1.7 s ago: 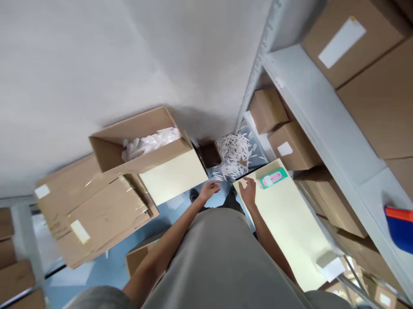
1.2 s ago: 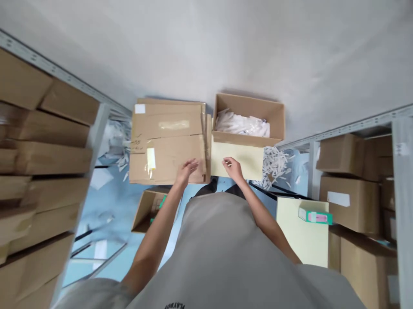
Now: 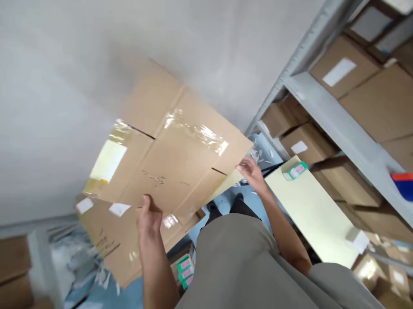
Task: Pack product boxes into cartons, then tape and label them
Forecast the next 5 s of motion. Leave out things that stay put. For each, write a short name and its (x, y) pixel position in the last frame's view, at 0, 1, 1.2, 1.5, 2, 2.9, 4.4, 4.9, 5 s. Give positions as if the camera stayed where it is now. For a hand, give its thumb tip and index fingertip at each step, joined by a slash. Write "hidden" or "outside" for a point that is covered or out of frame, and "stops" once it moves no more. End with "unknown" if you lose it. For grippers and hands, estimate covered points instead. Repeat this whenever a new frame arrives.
brown cardboard shipping carton: (171, 150) (337, 208) (338, 210) (341, 211) (340, 208) (342, 208) (335, 208) stops
left hand: (148, 194)/(149, 188) (325, 187)/(321, 178) (321, 183)/(319, 181) (327, 184)/(325, 187) unknown
right hand: (237, 169)/(239, 159) (362, 240)/(359, 241) (363, 244)/(358, 241) (368, 239)/(358, 230) (369, 229)/(358, 224) (373, 230)/(365, 226) (354, 215)/(342, 214) (376, 221)/(359, 222) (374, 220)/(359, 222)

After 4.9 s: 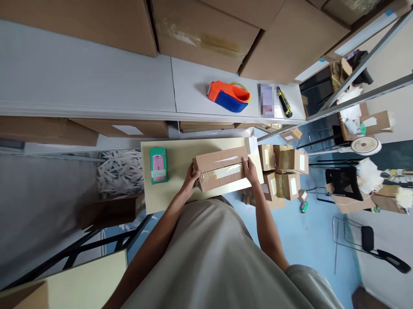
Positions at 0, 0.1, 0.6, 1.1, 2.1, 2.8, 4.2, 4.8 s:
brown cardboard shipping carton: (222, 168) (221, 169) (215, 162) (211, 163) (223, 161) (216, 160) stops
orange and blue tape dispenser: (229, 95) (229, 95) (229, 95) (229, 95) (227, 95) (236, 164) (235, 176) (241, 138)
left hand: (199, 169)/(199, 162) (196, 164)/(203, 165) (194, 154)/(191, 152) (198, 160)/(193, 160) (228, 137)/(232, 137) (233, 180)/(230, 177) (228, 168)/(220, 170) (186, 149)/(183, 156)
right hand: (244, 158)/(240, 160) (243, 157)/(240, 160) (236, 153)/(235, 152) (233, 153)/(232, 150) (229, 110)/(230, 100) (236, 175)/(230, 169) (237, 184)/(237, 176) (245, 144)/(248, 138)

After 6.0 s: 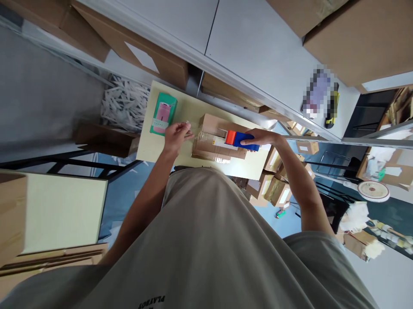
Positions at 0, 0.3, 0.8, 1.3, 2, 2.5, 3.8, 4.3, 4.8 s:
brown cardboard shipping carton: (219, 140) (219, 140) (226, 144) (231, 144) (230, 142) (232, 144) (217, 141) (220, 144) (221, 154)
orange and blue tape dispenser: (242, 140) (241, 140) (242, 142) (264, 146) (260, 151) (252, 159) stops
left hand: (192, 123)/(186, 127) (197, 126)/(193, 131) (221, 136)/(221, 121) (229, 147)/(222, 122) (224, 146)/(221, 122) (223, 138)/(220, 122) (189, 149)/(189, 145) unknown
right hand: (239, 146)/(244, 145) (237, 147)/(243, 146) (238, 149)/(245, 148) (259, 153)/(261, 152) (252, 153)/(258, 153) (250, 164)/(249, 161) (236, 161)/(233, 162) (257, 155)/(244, 150) unknown

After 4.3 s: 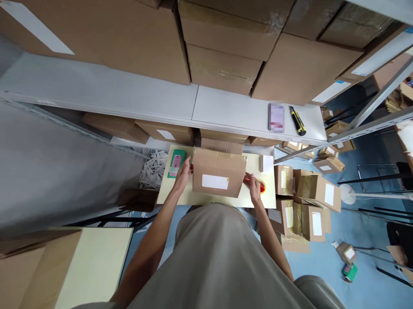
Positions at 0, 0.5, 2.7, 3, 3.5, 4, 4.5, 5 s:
brown cardboard shipping carton: (218, 172) (221, 181) outside outside outside outside outside outside
small white paper wad: hidden hidden hidden (45, 264) (84, 287) (72, 285) (72, 285) hidden

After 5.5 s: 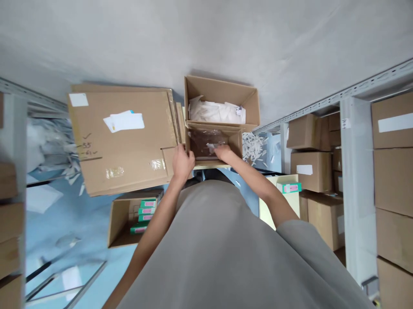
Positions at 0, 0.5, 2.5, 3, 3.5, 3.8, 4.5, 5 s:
brown cardboard shipping carton: (214, 144) (214, 149) (307, 228) (311, 232) (319, 236) (322, 242) (322, 242) (320, 239)
green and pink product box: (290, 187) (290, 187) (290, 187) (290, 187) (306, 183) (312, 230) (297, 221) (295, 220)
bunch of clear plastic and white paper: (209, 145) (218, 149) (302, 226) (304, 233) (304, 233) (304, 233) (304, 233) (297, 230)
right hand: (220, 152)/(217, 153) (239, 154)/(237, 155) (308, 253)/(301, 250) (314, 253)/(313, 254) (311, 251)/(309, 244) (321, 258)/(337, 263) (303, 244)/(311, 240) (303, 253)/(298, 251)

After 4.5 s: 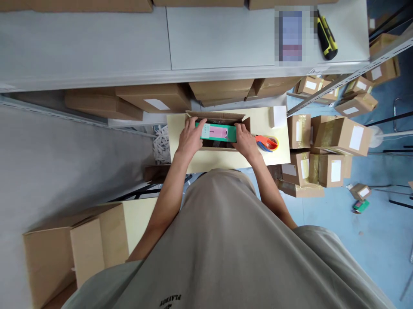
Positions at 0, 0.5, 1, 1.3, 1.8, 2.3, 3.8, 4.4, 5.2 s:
brown cardboard shipping carton: (217, 134) (218, 132) (157, 188) (101, 268) (87, 304) outside (78, 304) (75, 306) (93, 292)
green and pink product box: (217, 132) (218, 133) (176, 171) (135, 224) (130, 255) stops
bunch of clear plastic and white paper: (219, 144) (220, 145) (184, 182) (145, 228) (140, 249) (144, 243) stops
crumpled white packing scrap: hidden hidden hidden hidden hidden hidden (93, 256) (83, 263) (106, 256)
left hand: (206, 138)/(206, 120) (191, 144)/(180, 131) (149, 208)/(140, 199) (124, 278)/(115, 274) (124, 300)/(117, 297) (110, 298)/(81, 308) (103, 295)/(86, 296) (101, 295)/(86, 296) unknown
right hand: (235, 141)/(232, 125) (246, 141)/(245, 144) (195, 163)/(199, 166) (132, 218)/(142, 216) (108, 248)/(118, 243) (45, 268)/(56, 258) (84, 270)/(85, 272) (64, 280)/(68, 278) (105, 251)/(107, 240)

